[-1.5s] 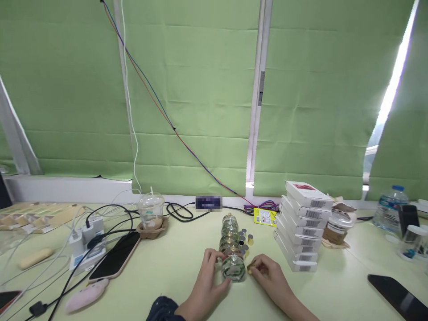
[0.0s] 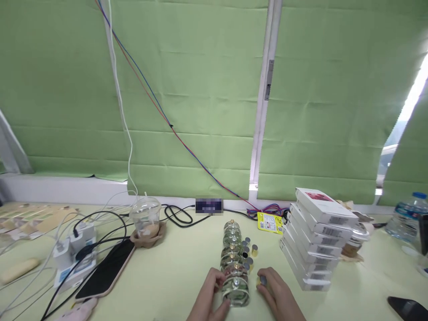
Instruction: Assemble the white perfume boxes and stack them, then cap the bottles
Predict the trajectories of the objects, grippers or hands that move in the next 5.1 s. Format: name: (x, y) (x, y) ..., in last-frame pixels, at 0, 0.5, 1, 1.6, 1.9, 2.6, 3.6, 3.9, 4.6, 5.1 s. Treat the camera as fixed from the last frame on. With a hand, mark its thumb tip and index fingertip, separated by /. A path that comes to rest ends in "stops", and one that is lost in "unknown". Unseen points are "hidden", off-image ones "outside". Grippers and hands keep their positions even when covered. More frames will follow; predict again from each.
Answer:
green glass perfume bottle: (235, 291) (219, 291) (208, 279) (206, 276) stops
pink glass perfume bottle: (234, 272) (234, 272) (234, 272) (240, 277) (240, 278) (255, 313) stops
gold bottle cap: (261, 280) (263, 280) (261, 277) (268, 286) (268, 287) hidden hidden hidden hidden (266, 281)
left hand: (229, 296)/(227, 288) (206, 302)/(213, 288) (197, 286)/(202, 275) (236, 285)/(240, 261) (235, 283)/(242, 268) outside/(258, 305) outside/(259, 305) outside/(259, 310) stops
right hand: (261, 283)/(256, 280) (264, 281)/(258, 277) (265, 286)/(258, 268) (267, 289)/(269, 288) (265, 292)/(269, 302) (267, 299)/(265, 292) (259, 308)/(258, 305) (259, 310)/(258, 307) (260, 308)/(257, 303) (272, 276)/(271, 269)

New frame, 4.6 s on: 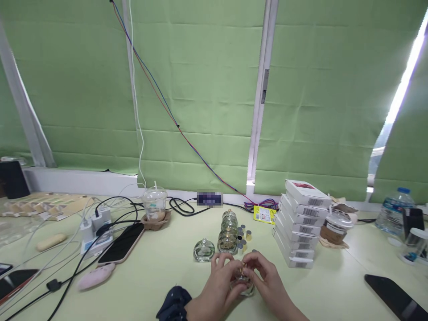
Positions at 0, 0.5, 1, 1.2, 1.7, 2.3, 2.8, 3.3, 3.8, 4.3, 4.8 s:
gold bottle cap: hidden (254, 254) (255, 254) (254, 253) (260, 255) (252, 252) (247, 260) (244, 268) stops
left hand: (240, 283)/(245, 273) (241, 283)/(244, 272) (240, 283)/(243, 272) (239, 283)/(243, 270) (240, 281)/(245, 267) (240, 281)/(246, 264) (239, 283)/(245, 252) (239, 281)/(250, 261) (238, 280)/(247, 262) (237, 279)/(244, 263) (240, 289)/(247, 259)
right hand: (245, 267)/(243, 266) (259, 249)/(259, 246) (253, 257)/(255, 255) (250, 253)/(252, 255) (249, 255)/(249, 255) (252, 257)/(253, 248) (246, 266)/(242, 250) (241, 271)/(238, 257) (240, 273)/(238, 260) (240, 274)/(237, 261) (239, 297)/(240, 262)

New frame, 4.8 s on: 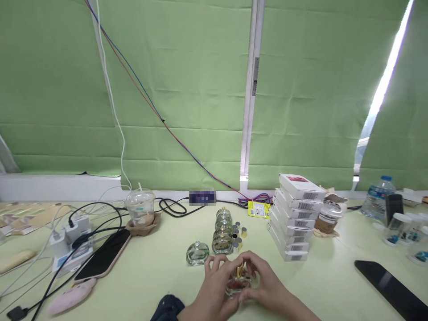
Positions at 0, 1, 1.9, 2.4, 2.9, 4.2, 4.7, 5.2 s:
green glass perfume bottle: (197, 254) (200, 253) (199, 253) (202, 257) (209, 264) (230, 288) (230, 288) (230, 291)
pink glass perfume bottle: (237, 284) (258, 246) stops
gold bottle cap: (240, 270) (260, 234) stops
silver bottle cap: (235, 244) (235, 244) (237, 245) (240, 255) (234, 266) (233, 263) (207, 263) (210, 271)
left hand: (237, 293)/(243, 262) (199, 253)/(198, 238) (199, 253)/(199, 243) (201, 257)/(201, 251) (207, 265)/(208, 258) (233, 260)/(232, 262) (212, 248)/(213, 257) (227, 291)/(226, 267)
right hand: (236, 304)/(236, 264) (262, 244)/(260, 236) (241, 253)/(233, 246) (237, 257)/(240, 257) (233, 264)/(236, 268) (232, 257)/(233, 266) (238, 256)/(242, 259) (238, 261)/(241, 258)

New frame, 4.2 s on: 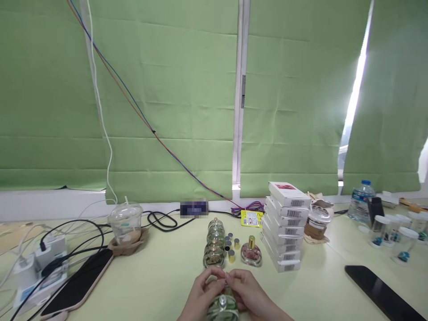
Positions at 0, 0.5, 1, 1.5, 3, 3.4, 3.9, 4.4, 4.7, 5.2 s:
green glass perfume bottle: (223, 309) (223, 309) (223, 314) (223, 317) (223, 320) outside outside (223, 320) outside (222, 314)
silver bottle cap: (225, 281) (198, 283) (201, 292) (208, 301) (203, 292) (206, 291) (224, 289) (224, 300) stops
left hand: (225, 278)/(224, 280) (204, 265)/(205, 276) (218, 314)/(218, 286) outside/(222, 298) (213, 316)/(214, 278) outside/(222, 293) (230, 320)/(226, 276) outside/(222, 281) outside/(227, 297) (220, 320)/(221, 290)
right hand: (224, 274)/(226, 284) (230, 272)/(235, 276) (230, 278)/(234, 275) (222, 309)/(226, 288) (224, 311)/(225, 281) (222, 307)/(219, 290) (227, 295)/(224, 290) (224, 299)/(221, 293) (227, 303)/(226, 288) outside/(226, 287)

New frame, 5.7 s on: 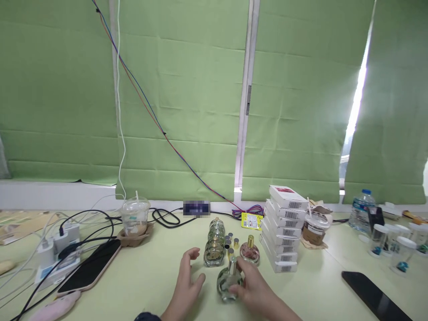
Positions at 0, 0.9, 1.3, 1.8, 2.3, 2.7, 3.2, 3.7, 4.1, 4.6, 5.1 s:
green glass perfume bottle: (235, 283) (250, 262) (251, 255) stops
yellowish glass perfume bottle: (214, 255) (214, 253) (214, 254) (213, 254) (213, 255) (215, 259) (215, 260) (215, 260) (215, 260) (227, 281) (227, 281)
silver bottle cap: (235, 270) (252, 250) (253, 248) (251, 242) stops
gold bottle cap: (231, 252) (231, 252) (231, 252) (231, 252) (230, 255) (230, 265) (222, 281) hidden hidden hidden hidden
left hand: (199, 275)/(199, 252) (212, 259)/(211, 243) (213, 258)/(212, 246) (211, 259)/(212, 246) (208, 261)/(212, 249) (211, 268)/(213, 251) (228, 288)/(224, 281) (201, 251)/(206, 247) (216, 265)/(216, 250) (226, 281)/(229, 268) (224, 285)/(229, 264)

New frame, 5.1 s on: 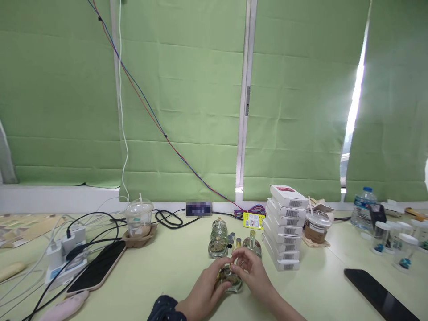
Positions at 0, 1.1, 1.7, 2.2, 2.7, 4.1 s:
yellowish glass perfume bottle: (230, 278) hidden (231, 278) (231, 278) (233, 278) (245, 264)
gold bottle cap: hidden (228, 263) (235, 253) (233, 262) (233, 265) (247, 251)
right hand: (229, 265)/(232, 258) (230, 281)/(227, 264) (240, 257)/(236, 254) (234, 262)/(233, 248) (234, 281)/(231, 252) (251, 264)/(244, 249)

